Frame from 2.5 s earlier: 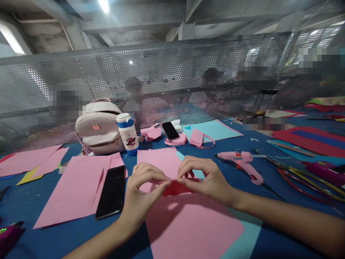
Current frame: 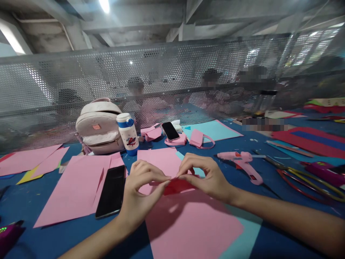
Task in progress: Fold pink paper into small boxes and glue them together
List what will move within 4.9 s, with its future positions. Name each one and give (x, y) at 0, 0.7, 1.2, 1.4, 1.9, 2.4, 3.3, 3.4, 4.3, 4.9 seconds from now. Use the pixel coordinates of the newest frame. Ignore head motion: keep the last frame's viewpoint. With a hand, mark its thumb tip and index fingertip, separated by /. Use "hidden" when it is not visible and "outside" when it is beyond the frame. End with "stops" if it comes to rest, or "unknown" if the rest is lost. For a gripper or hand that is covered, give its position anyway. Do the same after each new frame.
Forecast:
left hand: (168, 179)/(171, 183) (166, 178)/(169, 182) (166, 176)/(168, 178) (169, 179)/(172, 181) (170, 180)/(172, 184) (167, 178)/(169, 183) (161, 172)/(163, 177) (157, 169)/(159, 174) (167, 177)/(167, 180) (172, 183)/(173, 186)
right hand: (178, 175)/(178, 178) (178, 173)/(180, 178) (179, 171)/(181, 177) (179, 175)/(179, 180) (178, 178)/(179, 183) (179, 176)/(180, 181) (179, 170)/(182, 176) (181, 168)/(184, 174) (181, 175)/(182, 179) (180, 181)/(180, 182)

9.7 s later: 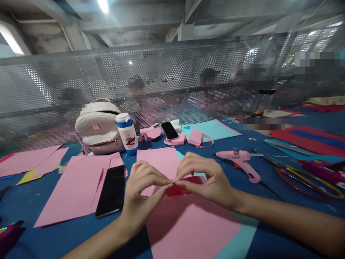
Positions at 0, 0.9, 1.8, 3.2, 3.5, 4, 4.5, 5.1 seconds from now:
pink paper box with flap: (177, 190) (180, 187) (178, 185) (178, 183) (177, 183) (177, 183) (177, 183) (176, 186)
left hand: (171, 182)/(172, 186) (168, 178)/(168, 182) (166, 175)/(166, 179) (163, 172)/(163, 176) (162, 172)/(162, 176) (162, 171)/(162, 175) (164, 174)/(163, 177) (169, 176)/(169, 180)
right hand: (175, 183)/(177, 185) (179, 171)/(180, 174) (180, 171)/(191, 173) (181, 161)/(178, 167) (180, 160)/(174, 164) (179, 162)/(175, 164) (176, 168)/(175, 168) (174, 172)/(174, 174)

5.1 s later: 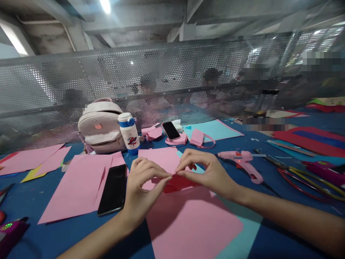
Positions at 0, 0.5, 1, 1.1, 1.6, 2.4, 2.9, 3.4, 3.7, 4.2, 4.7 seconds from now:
right hand: (176, 171)/(176, 173) (177, 170)/(178, 174) (176, 176)/(178, 179) (175, 176)/(178, 179) (177, 173)/(181, 177) (179, 168)/(182, 172) stops

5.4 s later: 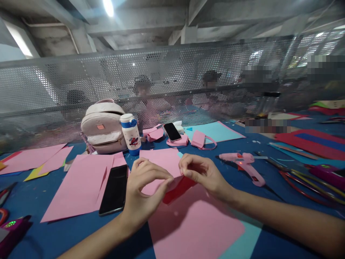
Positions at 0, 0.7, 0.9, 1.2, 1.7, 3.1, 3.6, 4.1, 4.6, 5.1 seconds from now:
pink paper box with flap: (178, 189) (181, 187) (181, 187) (182, 192) (182, 191) (181, 188) (182, 191) (182, 191) (181, 190) (179, 178)
left hand: (169, 176)/(173, 185) (168, 175)/(172, 182) (168, 174)/(171, 181) (163, 169)/(166, 177) (167, 174)/(170, 180) (177, 162)/(176, 172) unknown
right hand: (183, 170)/(186, 175) (183, 167)/(187, 173) (183, 167)/(186, 173) (188, 159)/(190, 164) (181, 168)/(183, 171) (211, 193)/(213, 199) unknown

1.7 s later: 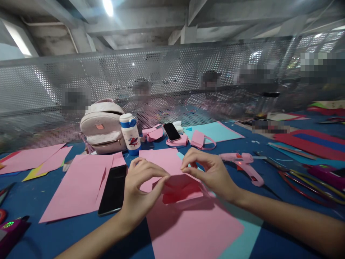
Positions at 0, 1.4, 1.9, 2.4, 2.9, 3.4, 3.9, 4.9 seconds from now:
pink paper box with flap: (182, 191) (180, 188) (182, 191) (182, 191) (181, 190) (178, 178) (177, 179) (170, 170)
left hand: (167, 174)/(169, 180) (176, 162)/(175, 171) unknown
right hand: (180, 168)/(182, 171) (210, 193)/(212, 199) unknown

